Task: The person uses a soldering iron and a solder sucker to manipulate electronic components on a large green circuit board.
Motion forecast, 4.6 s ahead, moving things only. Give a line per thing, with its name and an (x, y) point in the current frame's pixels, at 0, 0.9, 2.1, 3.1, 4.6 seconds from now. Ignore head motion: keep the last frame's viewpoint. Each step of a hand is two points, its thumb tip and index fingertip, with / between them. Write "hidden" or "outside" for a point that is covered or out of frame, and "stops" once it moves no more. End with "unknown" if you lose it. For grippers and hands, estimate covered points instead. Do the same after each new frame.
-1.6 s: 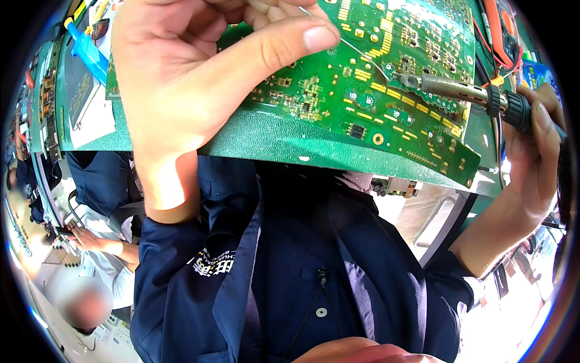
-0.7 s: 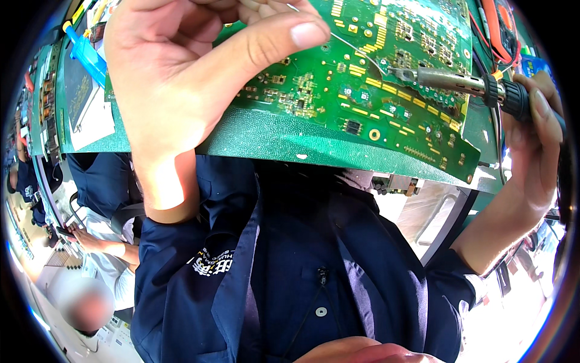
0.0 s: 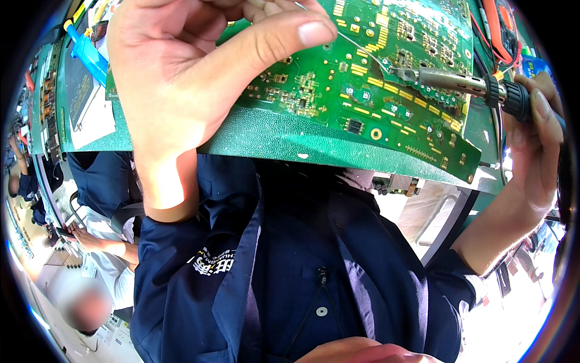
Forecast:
soldering iron with dark handle: (492, 91) (493, 91) (494, 104) (495, 128) (494, 137)
thin silver solder wire: (344, 37) (342, 48) (357, 54) (359, 57) (362, 46)
left hand: (312, 22)/outside (316, 30)/(266, 0) (322, 48)/(326, 21) (314, 51)/(327, 27) (336, 37)/(335, 20)
right hand: (537, 115)/(518, 75) (526, 121)/(523, 85) (541, 109)/(516, 84) (539, 141)/(522, 110) (538, 166)/(523, 136)

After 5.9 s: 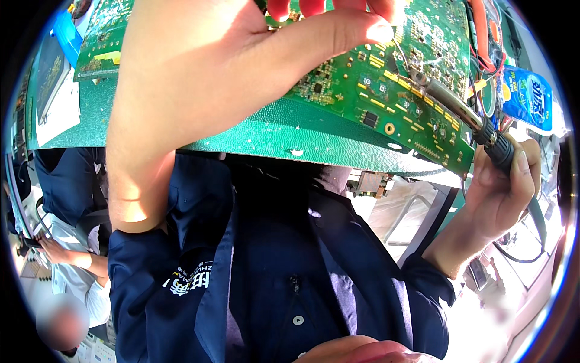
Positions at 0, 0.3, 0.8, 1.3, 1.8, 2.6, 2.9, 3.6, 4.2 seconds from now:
soldering iron with dark handle: (486, 133) (487, 129) (487, 127) (488, 125) (488, 124) (488, 124) (487, 122) (480, 111) (477, 101)
thin silver solder wire: hidden hidden hidden (396, 38) (393, 35) (391, 33) (387, 26) outside (109, 14)
right hand: (523, 155)/(504, 142) (525, 151)/(503, 132) (525, 151)/(503, 127) (526, 148)/(505, 131) (528, 147)/(504, 124) (529, 141)/(507, 133) (529, 143)/(508, 139) (517, 123)/(504, 135) (513, 112)/(503, 127)

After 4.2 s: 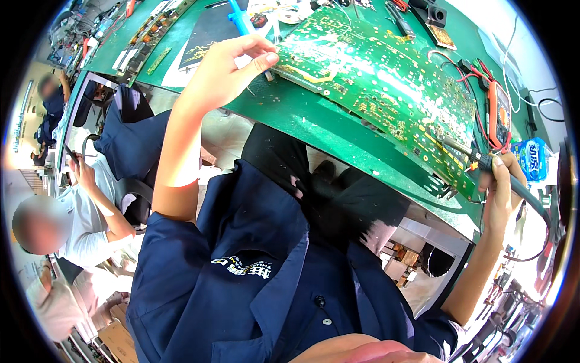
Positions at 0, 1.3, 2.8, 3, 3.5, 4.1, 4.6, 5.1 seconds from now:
soldering iron with dark handle: (476, 158) (473, 152) (477, 170) (477, 170) (474, 171) (470, 169) (469, 161) (472, 153)
thin silver solder wire: (276, 44) (278, 67) stops
blue solder sucker: (241, 22) (170, 38) hidden hidden hidden (422, 59) (460, 71) (458, 106)
left hand: (271, 58)/(271, 53) (165, 14)/(173, 10) unknown
right hand: (497, 157)/(494, 171) (497, 155)/(491, 168) (503, 172)/(490, 167) (504, 172)/(490, 167) (504, 176)/(492, 179) (501, 174)/(490, 173) (496, 162)/(490, 177) (495, 156)/(488, 170)

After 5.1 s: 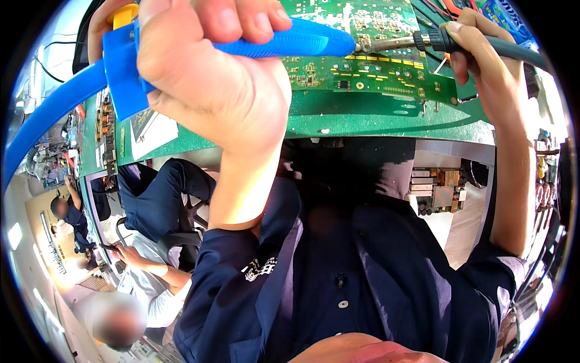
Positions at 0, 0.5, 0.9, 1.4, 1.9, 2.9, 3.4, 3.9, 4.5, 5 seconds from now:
soldering iron with dark handle: (422, 40) (416, 39) (414, 37) (419, 40) (440, 54) (458, 66) (467, 74) (462, 69) outside (391, 41)
blue solder sucker: (199, 45) (200, 59) (209, 53) (172, 80) (157, 124) (159, 135) (161, 134) (161, 134) (120, 177) (328, 175)
left hand: (147, 18)/(160, 15) (157, 23)/(153, 28) (155, 23)/(154, 41) (91, 135)/(106, 96) (114, 167)/(124, 128) (117, 157)/(134, 124) (118, 154)/(135, 124) (120, 155)/(135, 122) (80, 205)/(75, 165) (334, 172)/(336, 147)
right hand: (453, 26)/(459, 49) (447, 17)/(459, 42) (445, 16)/(453, 40) (453, 22)/(459, 45) (468, 29)/(460, 47) (491, 42)/(461, 39) (497, 49)/(472, 41) (491, 43)/(468, 48) unknown

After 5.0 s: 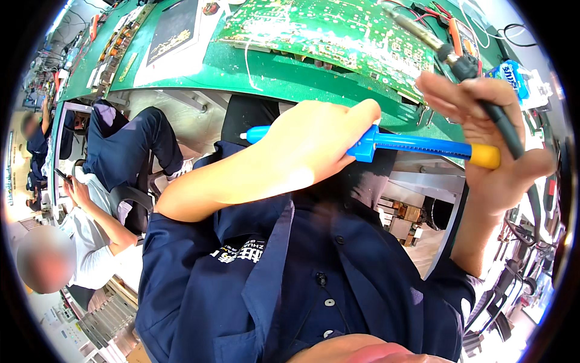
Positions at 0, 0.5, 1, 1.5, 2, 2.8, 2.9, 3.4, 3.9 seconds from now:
soldering iron with dark handle: (448, 54) (383, 93) (452, 92) (433, 80) (417, 95) (470, 56) (468, 60) (460, 58) (454, 65)
blue solder sucker: (349, 142) (332, 162) (361, 156) (345, 163) (345, 167) (201, 42) (204, 37) (213, 20) (213, 20)
left hand: (353, 142)/(367, 118) (371, 168)/(373, 155) (371, 158)/(385, 139) (354, 165)/(366, 146) (355, 169)/(368, 149) (201, 7)/(194, 19) (206, 6)/(193, 16) (237, 60)/(263, 45) (232, 71)/(252, 60)
right hand: (553, 171)/(467, 75) (363, 240)/(380, 148) (492, 248)/(456, 132) (519, 195)/(444, 109) (491, 168)/(428, 121) (534, 101)/(481, 55) (530, 98)/(481, 57) (488, 70)/(471, 53) (487, 71)/(466, 57)

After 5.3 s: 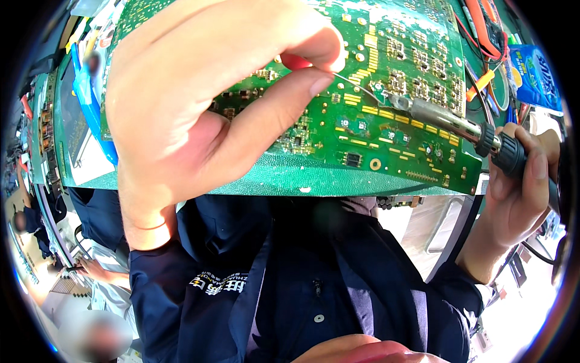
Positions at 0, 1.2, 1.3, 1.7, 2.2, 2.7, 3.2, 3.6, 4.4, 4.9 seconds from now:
soldering iron with dark handle: (486, 140) (480, 155) (481, 154) (483, 154) (483, 145) (477, 157) (473, 164) stops
left hand: (300, 66)/(316, 54) (298, 67)/(314, 56) (298, 67)/(314, 57) (301, 68)/(313, 57) (314, 75)/(314, 59) (295, 66)/(303, 56) (296, 66)/(308, 54) (295, 74)/(307, 63) stops
right hand: (537, 153)/(507, 121) (525, 169)/(509, 156) (525, 166)/(509, 154) (523, 171)/(508, 154) (529, 157)/(503, 133) (521, 179)/(506, 157) (511, 180)/(503, 183) (511, 183)/(502, 191) (514, 185)/(504, 185) (511, 180)/(503, 197)

